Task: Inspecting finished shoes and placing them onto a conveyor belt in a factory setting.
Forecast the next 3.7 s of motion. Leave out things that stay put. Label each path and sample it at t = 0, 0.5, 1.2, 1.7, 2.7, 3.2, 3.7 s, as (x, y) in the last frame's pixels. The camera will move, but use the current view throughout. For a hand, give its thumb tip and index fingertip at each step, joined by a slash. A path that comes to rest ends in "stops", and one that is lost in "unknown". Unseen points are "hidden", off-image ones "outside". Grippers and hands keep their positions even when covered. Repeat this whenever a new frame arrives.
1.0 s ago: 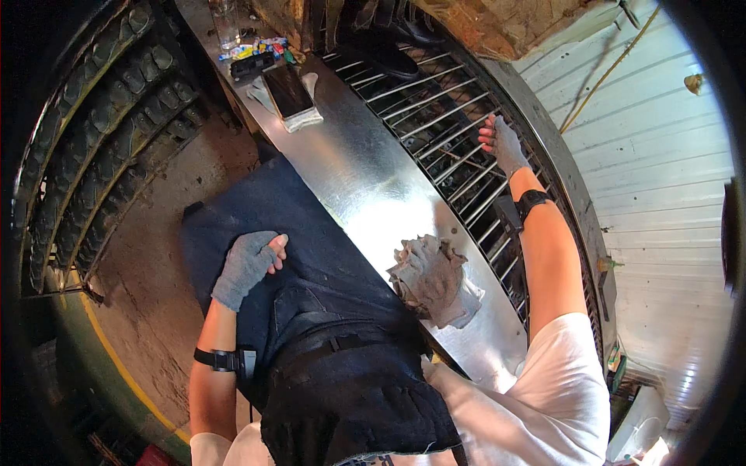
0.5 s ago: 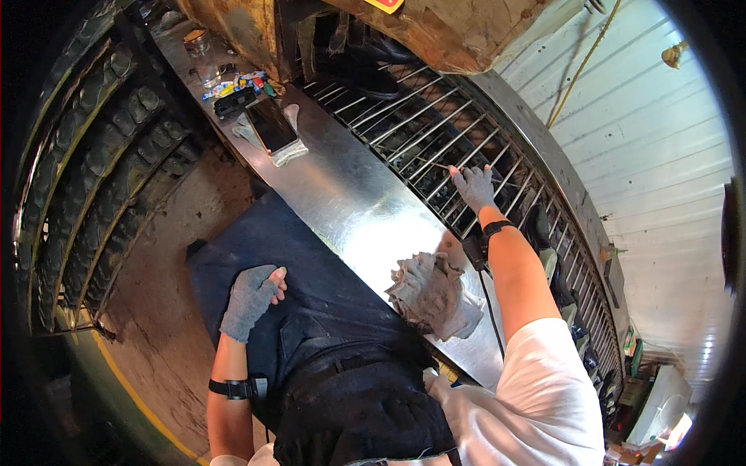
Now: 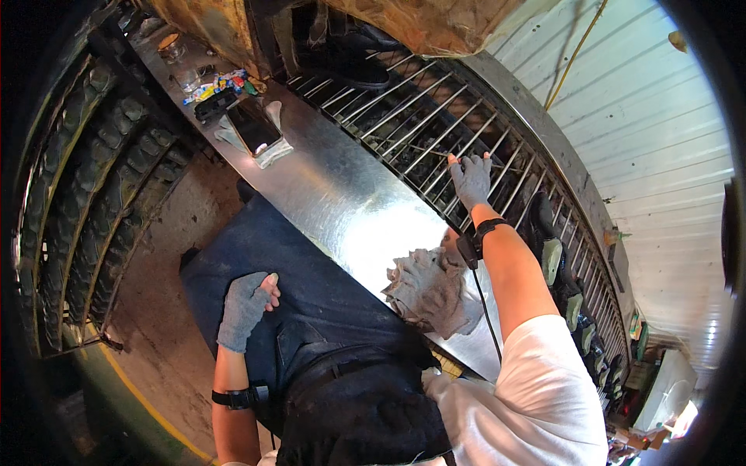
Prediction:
left hand: (274, 276)/(276, 295) (272, 275)/(273, 295) (333, 305)/(332, 253) (360, 327)/(360, 261) (397, 319)/(415, 292) (387, 322)/(403, 298) (355, 327)/(369, 294)
right hand: (449, 159)/(463, 160) (452, 159)/(462, 162) (248, 282)/(238, 272) (237, 301)/(232, 287) (302, 451)/outside (434, 163)/(392, 239) (113, 321)/(105, 348)

